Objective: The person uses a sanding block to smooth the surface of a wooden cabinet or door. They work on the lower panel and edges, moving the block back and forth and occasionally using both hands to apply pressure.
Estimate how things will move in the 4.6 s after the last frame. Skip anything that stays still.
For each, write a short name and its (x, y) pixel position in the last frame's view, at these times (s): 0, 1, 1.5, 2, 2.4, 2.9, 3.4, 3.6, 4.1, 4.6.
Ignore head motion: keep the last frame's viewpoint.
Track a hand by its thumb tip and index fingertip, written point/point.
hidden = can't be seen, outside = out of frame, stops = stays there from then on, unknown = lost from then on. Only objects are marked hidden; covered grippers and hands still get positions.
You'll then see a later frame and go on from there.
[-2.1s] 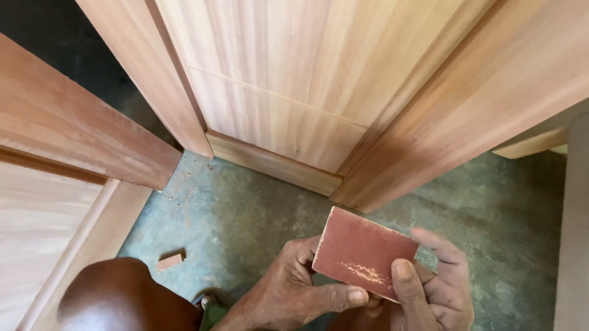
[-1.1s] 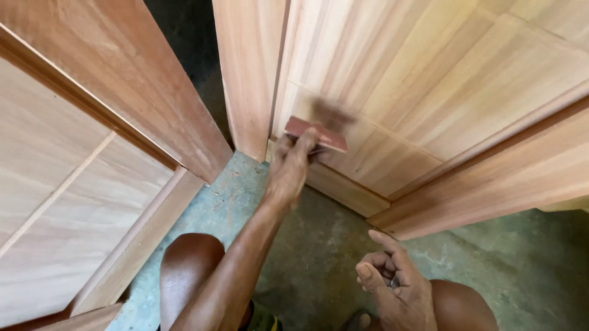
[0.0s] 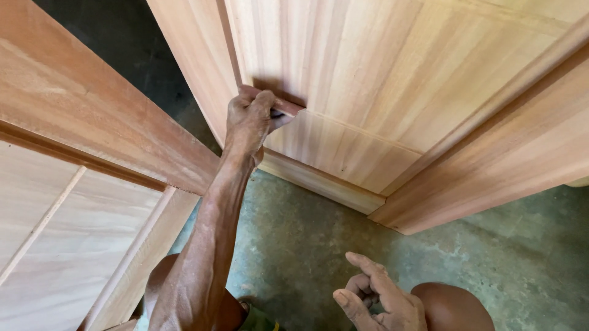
reddish-brown sandpaper block: (274, 102) (268, 106) (278, 106) (284, 105) (271, 102) (265, 101) (372, 142) (341, 128) (300, 134) outside
left hand: (270, 97)/(279, 103) (258, 94)/(260, 98) (266, 95)/(270, 100) (272, 98)/(278, 102) (261, 92)/(263, 93) (255, 92)/(257, 95) (363, 129)/(364, 144) (326, 117)/(330, 119) (286, 119)/(289, 113) (226, 113)/(269, 100)
right hand: (339, 298)/(354, 262) (344, 302)/(355, 272) (343, 304)/(353, 275) (344, 304)/(351, 273) (340, 303)/(349, 273) (342, 307)/(351, 277) (343, 310)/(351, 279) (345, 311)/(353, 279) (339, 273)/(360, 213) (292, 5)/outside

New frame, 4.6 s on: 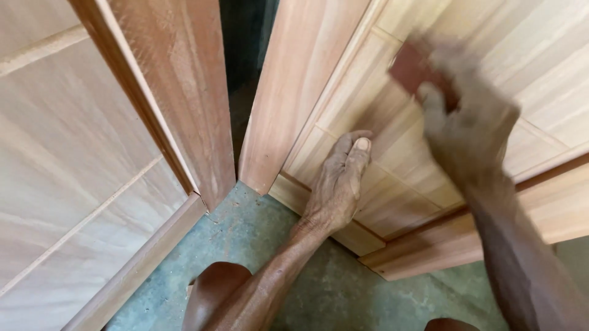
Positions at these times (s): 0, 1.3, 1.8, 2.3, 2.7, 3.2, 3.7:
reddish-brown sandpaper block: (419, 72) hidden (409, 36) (416, 33) (422, 31) hidden hidden
left hand: (361, 146)/(371, 142) (385, 194)/(378, 204) (384, 206)/(376, 216) (388, 207)/(377, 212) (386, 210)/(377, 214) (380, 211)/(375, 212) (383, 219)/(380, 220)
right hand: (428, 85)/(427, 67) (411, 19)/(422, 36) (414, 31)/(405, 25) (405, 27)/(404, 23) (420, 29)/(422, 28) (415, 15)/(422, 46) (427, 31)/(429, 24)

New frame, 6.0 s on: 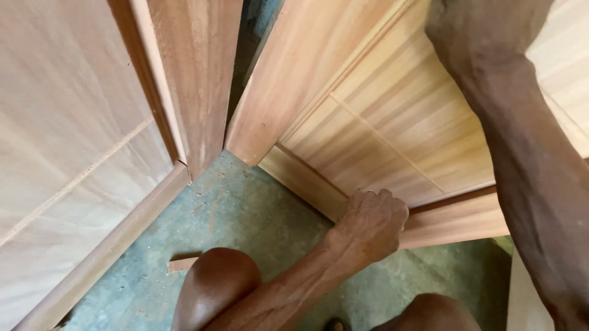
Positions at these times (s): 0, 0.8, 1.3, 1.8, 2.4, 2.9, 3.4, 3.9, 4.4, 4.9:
reddish-brown sandpaper block: hidden outside (493, 8) (532, 18) (447, 292) (438, 297) (451, 305) (510, 93) (467, 35) (437, 3)
left hand: (395, 222)/(389, 225) (389, 227)/(384, 230) (392, 227)/(389, 232) (396, 232)/(384, 224) (426, 21)/outside (446, 55)/outside (432, 104)/(431, 49) (364, 93)/(325, 40) (363, 97)/(317, 50) (361, 102)/(321, 53)

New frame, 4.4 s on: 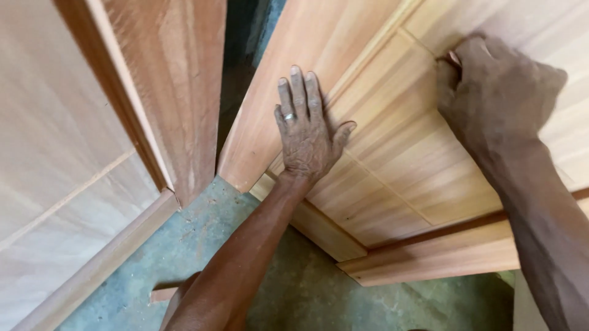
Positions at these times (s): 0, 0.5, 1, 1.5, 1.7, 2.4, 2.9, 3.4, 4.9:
reddish-brown sandpaper block: (453, 60) (421, 32) (410, 21) (411, 23) (417, 29) (444, 49) (569, 164) (515, 113) (476, 114)
left hand: (356, 119)/(309, 77) (355, 123)/(313, 79) (346, 130)/(311, 78) (346, 131)/(310, 79) (349, 129)/(315, 78) (349, 130)/(314, 79) (351, 133)/(321, 81) (346, 130)/(316, 79) (342, 132)/(315, 78)
right hand: (453, 49)/(462, 61) (430, 34)/(435, 40) (423, 16)/(427, 35) (420, 9)/(425, 40) (429, 16)/(436, 45) (448, 40)/(452, 50) (556, 150)/(564, 159) (512, 96)/(519, 109) (484, 94)/(483, 98)

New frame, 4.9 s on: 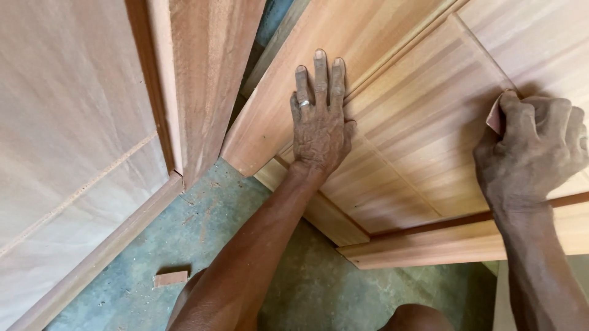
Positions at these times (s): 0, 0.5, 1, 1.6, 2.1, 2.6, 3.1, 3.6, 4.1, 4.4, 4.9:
reddish-brown sandpaper block: (497, 114) (458, 74) (461, 75) (502, 114) (462, 80) (484, 113) (459, 82) (494, 132) (478, 205) (468, 249) (452, 322)
left hand: (355, 122)/(338, 63) (353, 124)/(340, 66) (359, 127)/(342, 67) (365, 134)/(352, 73) (357, 129)/(344, 68) (359, 131)/(343, 72) (359, 131)/(345, 71) (359, 130)/(340, 70) (359, 133)/(342, 73) (352, 135)/(341, 76) (420, 124)/(423, 71)
right hand: (507, 95)/(506, 99) (473, 42)/(473, 53) (469, 50)/(470, 58) (514, 100)/(515, 88) (483, 60)/(473, 66) (500, 90)/(491, 92) (484, 57)/(472, 73) (498, 109)/(504, 105) (456, 46)/(448, 63) (484, 87)/(482, 95) (437, 314)/(431, 303)

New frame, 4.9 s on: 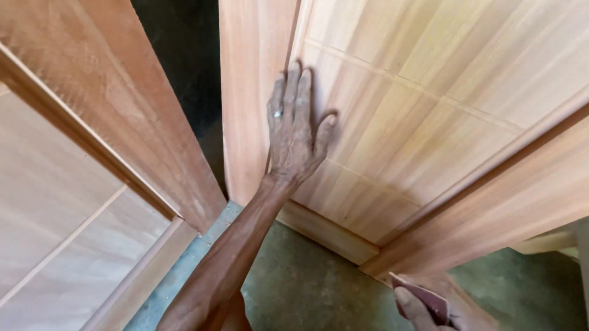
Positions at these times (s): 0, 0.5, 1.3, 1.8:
reddish-brown sandpaper block: (421, 299) outside outside outside
left hand: (333, 115)/(304, 75) (417, 144)/(409, 95) (516, 205)/(524, 155) (315, 137)/(271, 110)
right hand: (401, 292)/(399, 283) outside/(412, 328) outside outside/(426, 321)

